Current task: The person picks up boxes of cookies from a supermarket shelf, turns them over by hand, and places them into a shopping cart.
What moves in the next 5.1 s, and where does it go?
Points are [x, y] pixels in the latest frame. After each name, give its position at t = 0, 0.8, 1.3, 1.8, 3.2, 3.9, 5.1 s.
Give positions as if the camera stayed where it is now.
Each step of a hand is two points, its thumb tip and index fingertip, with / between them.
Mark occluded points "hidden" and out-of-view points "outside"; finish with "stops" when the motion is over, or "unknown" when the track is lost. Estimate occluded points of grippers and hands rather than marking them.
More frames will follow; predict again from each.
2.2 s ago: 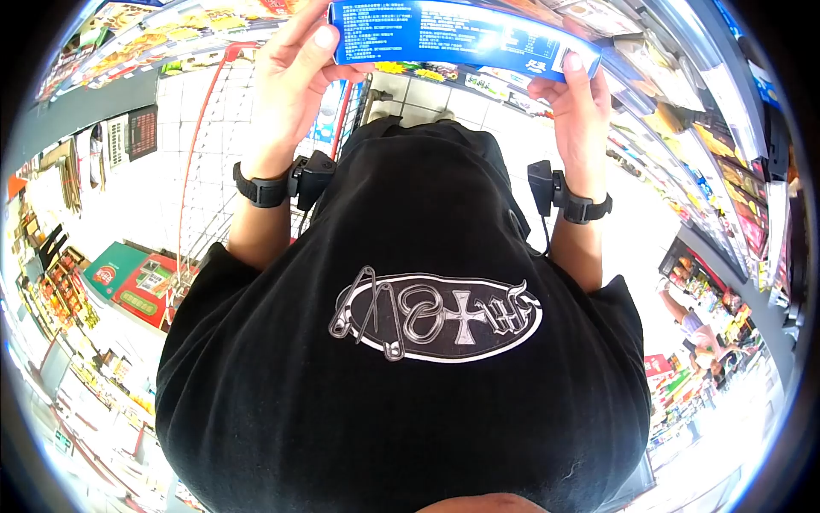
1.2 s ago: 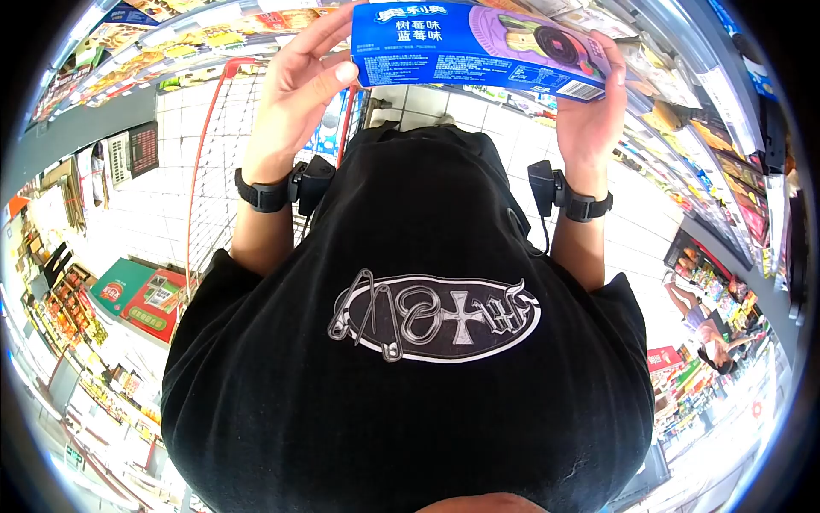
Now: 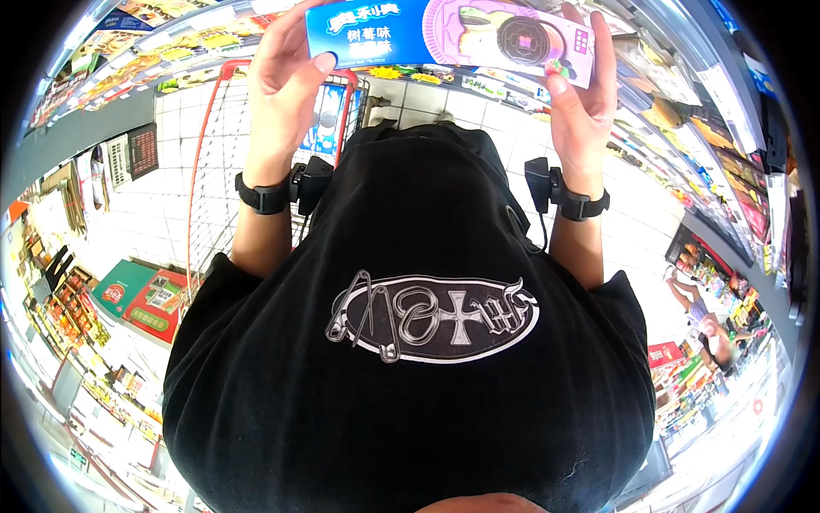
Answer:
blue and purple Oreo box: [450, 36] [452, 73] [452, 92] [468, 103] [452, 105] [421, 55] [259, 153]
left hand: [327, 58]/outside [351, 44]/[369, 19] [362, 44]/[387, 41] [387, 41]/[410, 43] [358, 55]/[376, 43] [335, 53]/[316, 24] [247, 187]/[252, 179]
right hand: [553, 73]/[597, 17] [500, 146]/[549, 46] [487, 147]/[531, 40] [478, 149]/[515, 57] [475, 153]/[497, 67] [484, 116]/[519, 19] [259, 119]/[230, 101]

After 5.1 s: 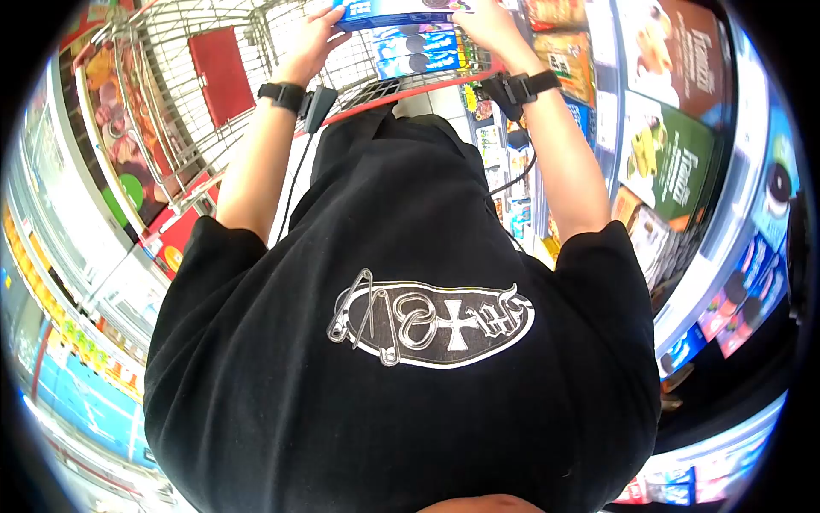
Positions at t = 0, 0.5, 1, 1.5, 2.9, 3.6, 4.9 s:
blue and purple Oreo box: hidden hidden hidden hidden [749, 349] [714, 358] [638, 364]
left hand: [341, 9]/[344, 6] [355, 14]/[350, 19] [381, 14]/[361, 11] [376, 14]/[356, 9] [730, 321]/[772, 322] [727, 315]/[765, 328] [658, 317]/[693, 280]
right hand: [459, 9]/outside outside [419, 4]/outside [433, 1]/outside [706, 359]/[713, 361] [694, 368]/[701, 390] [613, 367]/[649, 385]

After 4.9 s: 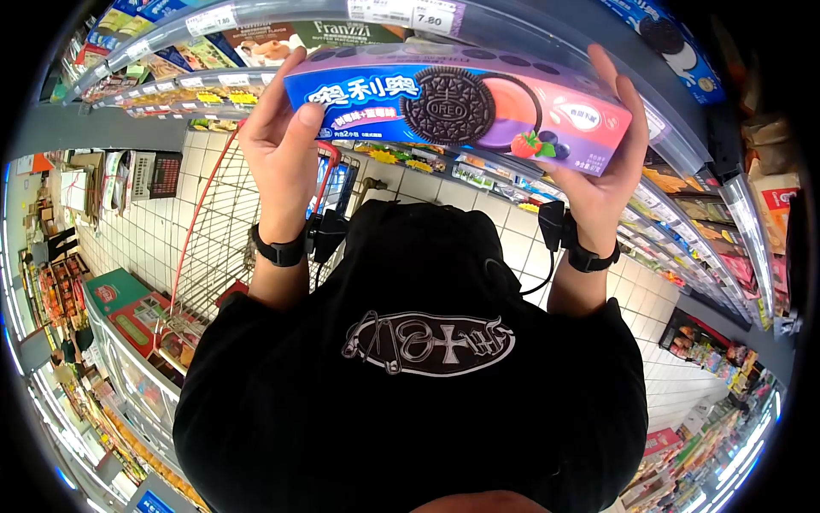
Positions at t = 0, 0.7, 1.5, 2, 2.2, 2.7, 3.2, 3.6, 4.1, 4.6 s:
blue and purple Oreo box: [457, 108] [366, 93] [319, 82] [298, 82] [292, 93] [301, 115] [306, 136] [339, 108] [332, 103] [257, 107]
left hand: [312, 107]/[298, 54] [261, 145]/[248, 76] [220, 125]/[225, 76] [223, 134]/[213, 88] [217, 137]/[210, 92] [218, 147]/[237, 97] [247, 126]/[259, 91] [275, 145]/[283, 106] [282, 196]/[288, 114] [277, 134]/[279, 99]
right hand: [539, 156]/[622, 71] [465, 142]/[537, 53] [420, 140]/[481, 42] [404, 120]/[450, 32] [398, 130]/[439, 39] [392, 139]/[451, 46] [361, 173]/[391, 70] [394, 141]/[457, 58] [409, 98]/[458, 33] [323, 170]/[313, 99]

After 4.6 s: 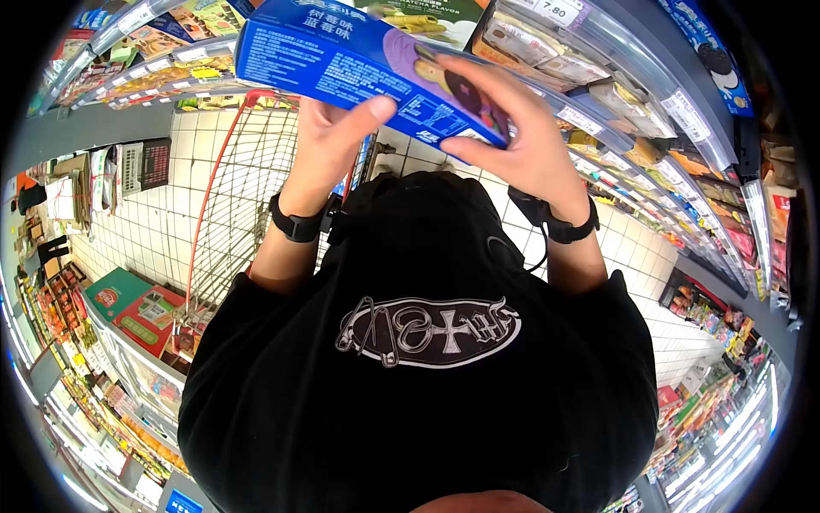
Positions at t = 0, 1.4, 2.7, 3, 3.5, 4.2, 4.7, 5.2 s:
blue and purple Oreo box: [374, 69] [477, 95] [503, 70] [498, 77] [462, 73] [451, 71] [457, 78] [451, 69]
left hand: [387, 104]/[381, 62] [389, 130]/[348, 44] [372, 75]/[353, 11] [375, 85]/[347, 8] [360, 86]/[317, 7] [344, 74]/[323, 15] [367, 98]/[339, 21] [365, 88]/[326, 18]
right hand: [447, 151]/[441, 69] [598, 95]/[580, 64] [611, 134]/[631, 82] [587, 127]/[636, 75] [539, 123]/[580, 60] [534, 112]/[570, 49] [572, 100]/[567, 62] [545, 120]/[574, 60]

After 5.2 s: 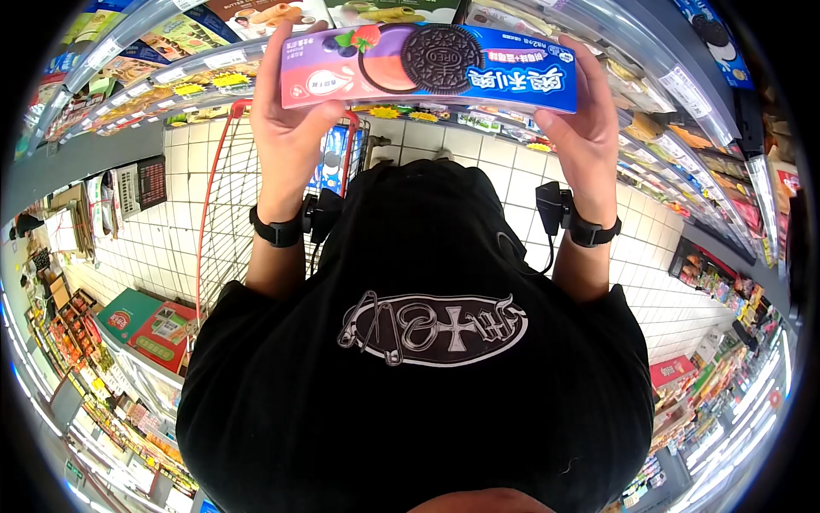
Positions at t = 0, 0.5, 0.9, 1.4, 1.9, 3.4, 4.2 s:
blue and purple Oreo box: [429, 65] [420, 73] [432, 70] [473, 78] [447, 83] [469, 99] [418, 66]
left hand: [340, 99]/[290, 28] [305, 86]/[271, 30] [303, 64]/[322, 39] [430, 126]/[426, 63] [444, 122]/[429, 34] [457, 121]/[451, 52] [357, 90]/[291, 31]
right hand: [537, 109]/[563, 42] [522, 127]/[547, 46] [515, 141]/[549, 43] [467, 123]/[497, 36] [449, 129]/[468, 39] [466, 112]/[469, 53] [476, 116]/[486, 61]

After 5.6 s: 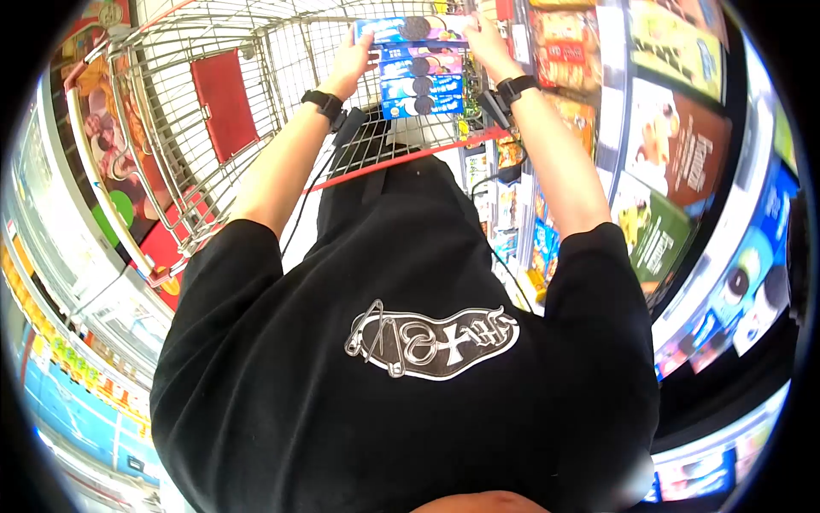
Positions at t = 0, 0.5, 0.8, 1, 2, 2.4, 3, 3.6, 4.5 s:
blue and purple Oreo box: [415, 29] [409, 41] [414, 49] [416, 48] [441, 78] [441, 78] [441, 78] [441, 78] hidden
blue and purple Oreo box: hidden hidden hidden hidden hidden [695, 370] [690, 362] [664, 383] [622, 389]
left hand: [372, 34]/[355, 27] [381, 43]/[366, 43] [388, 48]/[377, 51] [383, 45]/[381, 55] [490, 50]/[494, 46] [672, 336]/[676, 330] [686, 353]/[716, 351] [675, 361]/[703, 366] [619, 398]/[665, 372]
right hand: [462, 25]/[469, 12] [437, 29]/[450, 22] [438, 36]/[455, 28] [439, 38]/[460, 35] [596, 205]/[601, 188] [644, 384]/[655, 378] [664, 378]/[678, 383] [629, 410]/[642, 425] [600, 400]/[628, 401]

